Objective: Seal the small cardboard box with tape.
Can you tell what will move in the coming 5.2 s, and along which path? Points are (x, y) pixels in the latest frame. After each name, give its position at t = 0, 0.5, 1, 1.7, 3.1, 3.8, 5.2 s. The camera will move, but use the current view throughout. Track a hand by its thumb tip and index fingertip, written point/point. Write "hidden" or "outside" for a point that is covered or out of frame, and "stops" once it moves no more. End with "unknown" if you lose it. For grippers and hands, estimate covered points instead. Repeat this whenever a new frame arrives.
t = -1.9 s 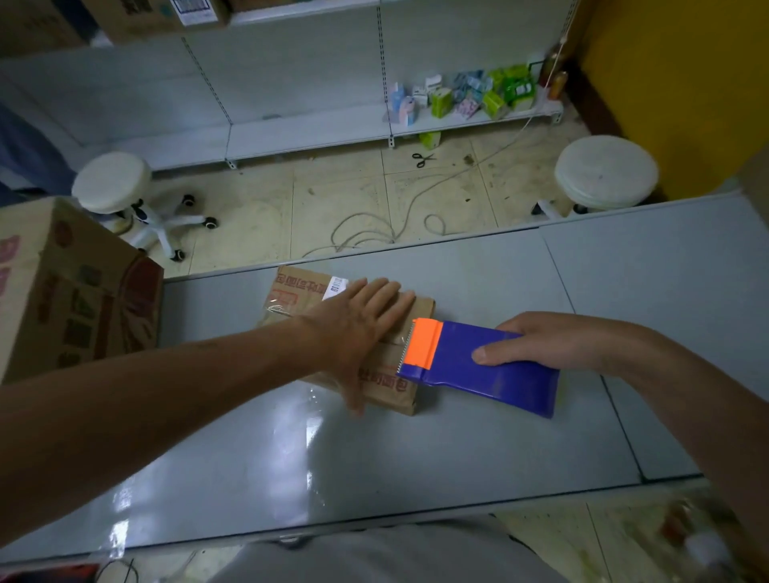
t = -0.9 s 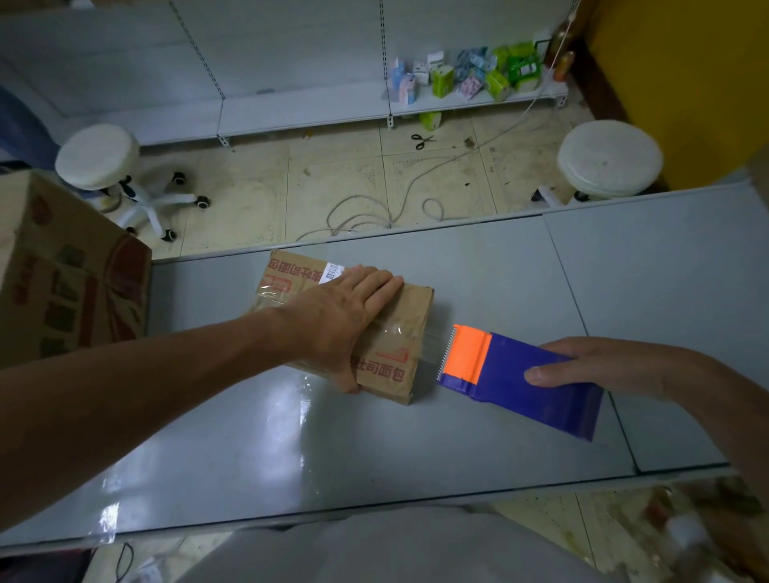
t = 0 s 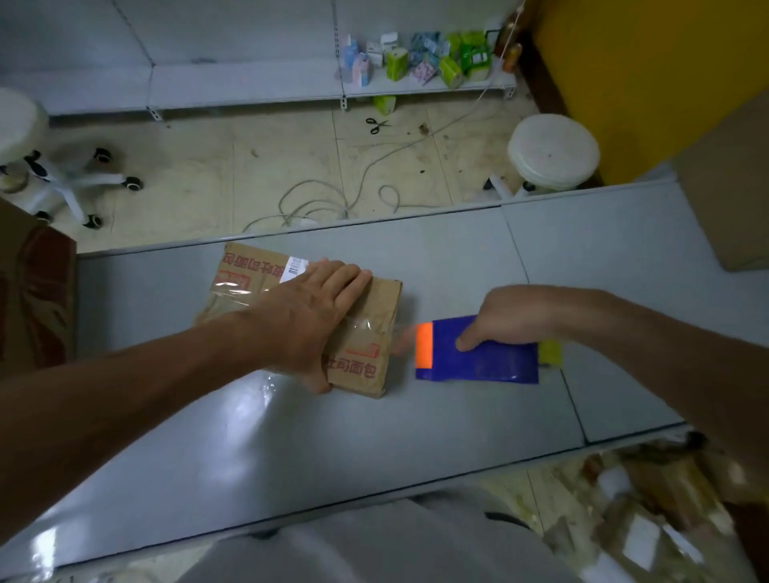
small cardboard box: (303, 317) (289, 314) (300, 322) (308, 326) (299, 335) (287, 339) (252, 311)
blue and orange tape dispenser: (483, 350) (491, 315) (490, 321) (496, 325) stops
left hand: (345, 383)/(371, 262) (339, 382)/(368, 259) (350, 388)/(375, 262) (346, 387)/(373, 263) (356, 395)/(364, 266) (230, 319)/(240, 314) (198, 294)/(200, 285)
right hand: (461, 348)/(488, 350) (480, 333)/(513, 332) (471, 343)/(504, 335) (402, 320)/(398, 311) (370, 353)/(395, 314) (359, 316)/(363, 313) (323, 283)/(339, 303)

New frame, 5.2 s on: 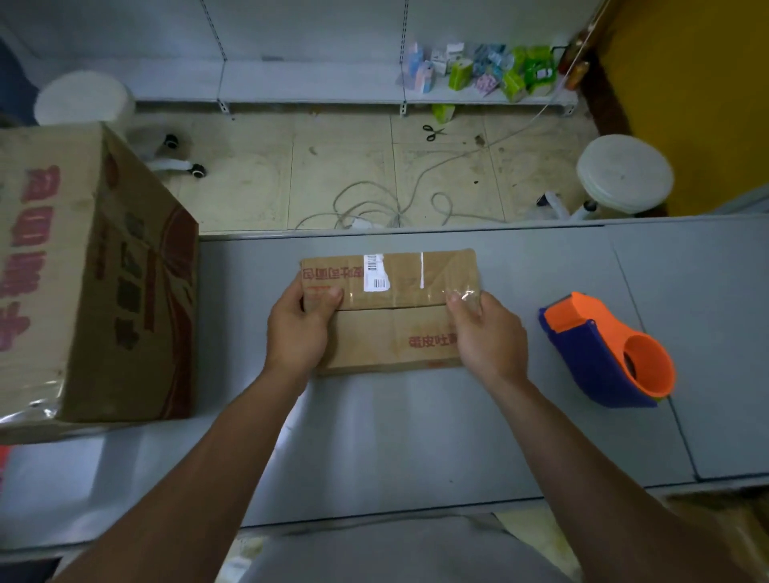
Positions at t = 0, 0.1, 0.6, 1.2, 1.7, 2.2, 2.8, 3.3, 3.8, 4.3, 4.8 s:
small cardboard box: (390, 310) (392, 309) (400, 316) (427, 331) (445, 324) stops
blue and orange tape dispenser: (606, 350) (606, 350) (606, 350) (606, 350) (599, 344) (600, 337) (611, 391) (619, 430) (607, 432) (632, 457) (601, 430)
left hand: (335, 287)/(332, 278) (328, 289)/(333, 277) (330, 282)/(331, 268) (385, 310)/(327, 260) (488, 341)/(464, 287) (489, 332)/(464, 281) (615, 357)/(601, 363) (671, 418)/(625, 380) (672, 388)/(616, 402) (671, 435)/(628, 412) (718, 465)/(631, 396)
right hand: (454, 290)/(458, 311) (466, 288)/(462, 308) (476, 301)/(497, 295) (498, 357)/(515, 379) (614, 377)/(649, 374) (624, 373)/(642, 373) (705, 417)/(653, 427) outside/(696, 491) (693, 455)/(649, 469) outside/(704, 535) (670, 449)/(645, 476)

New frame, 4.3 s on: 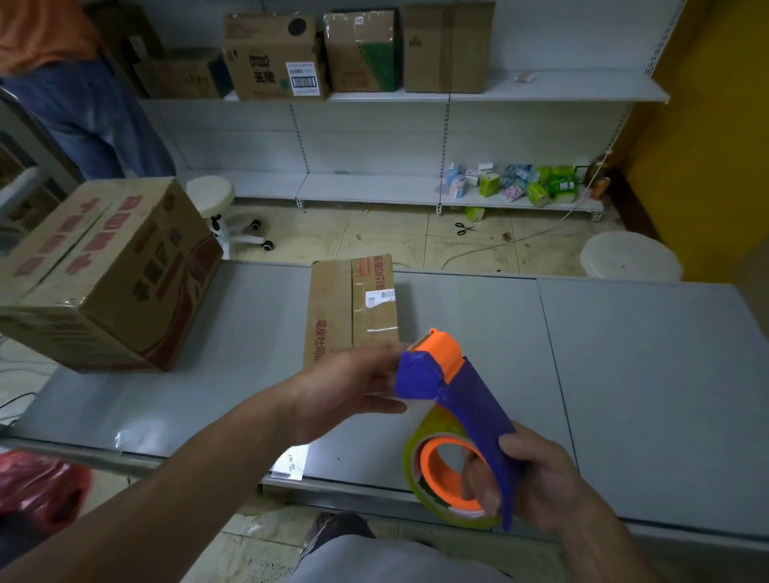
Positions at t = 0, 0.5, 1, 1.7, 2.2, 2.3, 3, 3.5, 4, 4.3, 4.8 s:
blue and orange tape dispenser: (461, 427) (461, 418) (468, 412) (466, 414) (463, 417) (463, 418) (491, 400) (485, 366) (466, 348) (478, 345) (458, 351)
left hand: (416, 351)/(428, 361) (454, 383)/(437, 353) (395, 344)/(398, 369) (412, 403)/(418, 466) (413, 414)/(405, 448) (413, 416)/(400, 442) (384, 314)/(364, 342) (247, 330)/(239, 366) (265, 363)/(258, 396) (282, 369)/(274, 399) (299, 372)/(300, 401)
right hand: (496, 435)/(454, 452) (476, 409)/(435, 414) (485, 415)/(450, 426) (488, 420)/(455, 439) (495, 430)/(454, 442) (497, 429)/(457, 443) (538, 421)/(501, 423) (496, 369)/(496, 377) (446, 345)/(475, 360) (454, 343)/(487, 355) (448, 349)/(473, 363)

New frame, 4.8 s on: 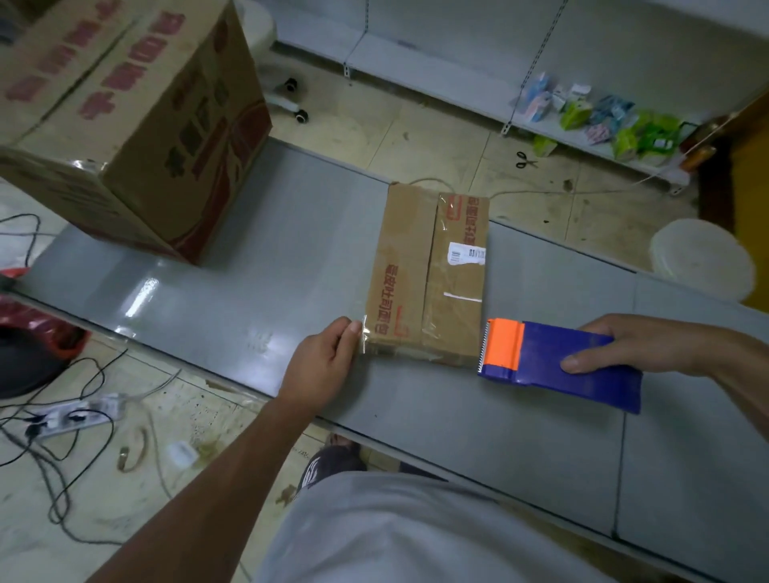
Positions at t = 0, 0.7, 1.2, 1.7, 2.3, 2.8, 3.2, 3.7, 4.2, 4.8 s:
blue and orange tape dispenser: (560, 362) (577, 367) (599, 380) (650, 308) (578, 367) (586, 374) stops
left hand: (357, 320)/(349, 349) (482, 302)/(484, 258) (483, 300)/(485, 260) (485, 294)/(488, 252) (489, 298)/(492, 257) (441, 329)/(456, 283) (424, 340)/(436, 308) (378, 291)/(370, 259) (419, 344)/(382, 246) (380, 329)/(355, 303)
right hand: (568, 370)/(563, 373) (587, 372)/(576, 378) (590, 384)/(606, 393) (623, 304)/(673, 327) (555, 387)/(593, 392) (474, 357)/(478, 329) (441, 339)/(443, 309) (467, 337)/(501, 317) (435, 351)/(484, 297) (440, 350)/(461, 369)

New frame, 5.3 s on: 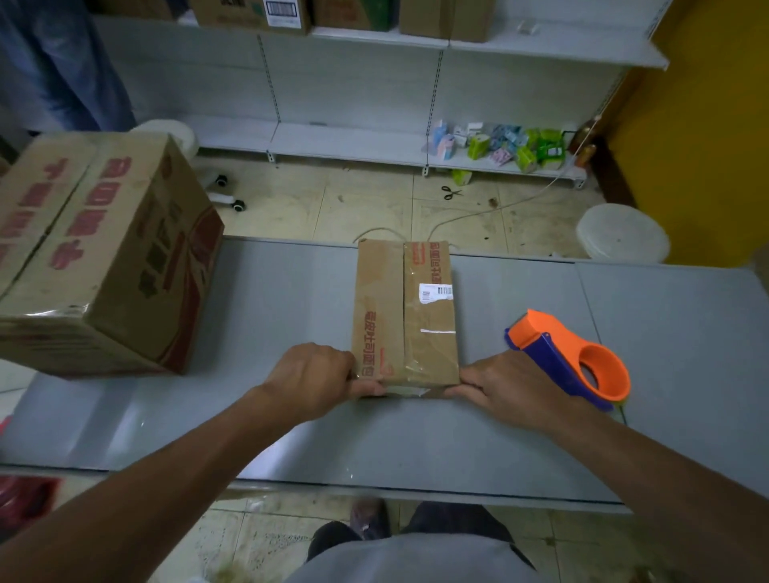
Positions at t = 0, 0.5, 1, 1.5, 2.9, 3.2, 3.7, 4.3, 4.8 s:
small cardboard box: (405, 316) (410, 322) (411, 328) (416, 335) (410, 340) (411, 356) (350, 343) (409, 328) (411, 309)
left hand: (381, 383)/(341, 372) (364, 396)/(356, 370) (376, 415)/(343, 371) (378, 349)/(368, 321) (320, 312)/(337, 322) (350, 377)/(331, 406) (310, 296)/(257, 276) (451, 315)/(433, 269) (457, 325)/(449, 281)
right hand: (442, 384)/(447, 382) (448, 402)/(468, 398) (444, 414)/(478, 411) (428, 427)/(455, 415) (486, 323)/(499, 325) (459, 311)/(477, 286) (471, 333)/(475, 351) (477, 335)/(473, 331) (551, 375)/(581, 369)

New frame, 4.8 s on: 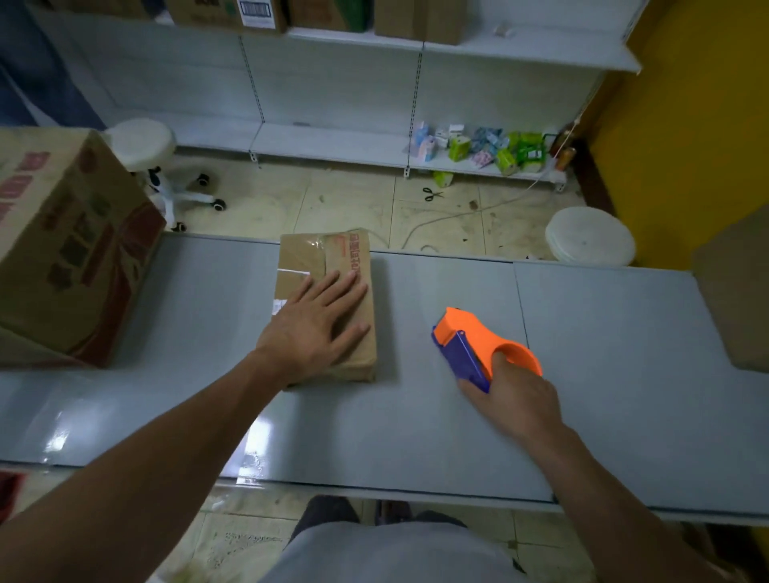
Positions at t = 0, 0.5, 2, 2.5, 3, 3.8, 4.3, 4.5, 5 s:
blue and orange tape dispenser: (484, 355) (501, 346) (454, 396) (427, 395) (429, 390) hidden hidden hidden (424, 367)
left hand: (363, 322)/(364, 280) (365, 324)/(364, 280) (389, 372)/(413, 360) (350, 365)/(368, 364) (335, 339)/(362, 374) (354, 377)/(385, 411) (362, 383)/(388, 450) (360, 385)/(383, 442) (334, 367)/(323, 386)
right hand: (462, 373)/(494, 368) (498, 348)/(495, 353) (483, 430)/(442, 424) (478, 436)/(425, 433) (472, 415)/(435, 426) unknown

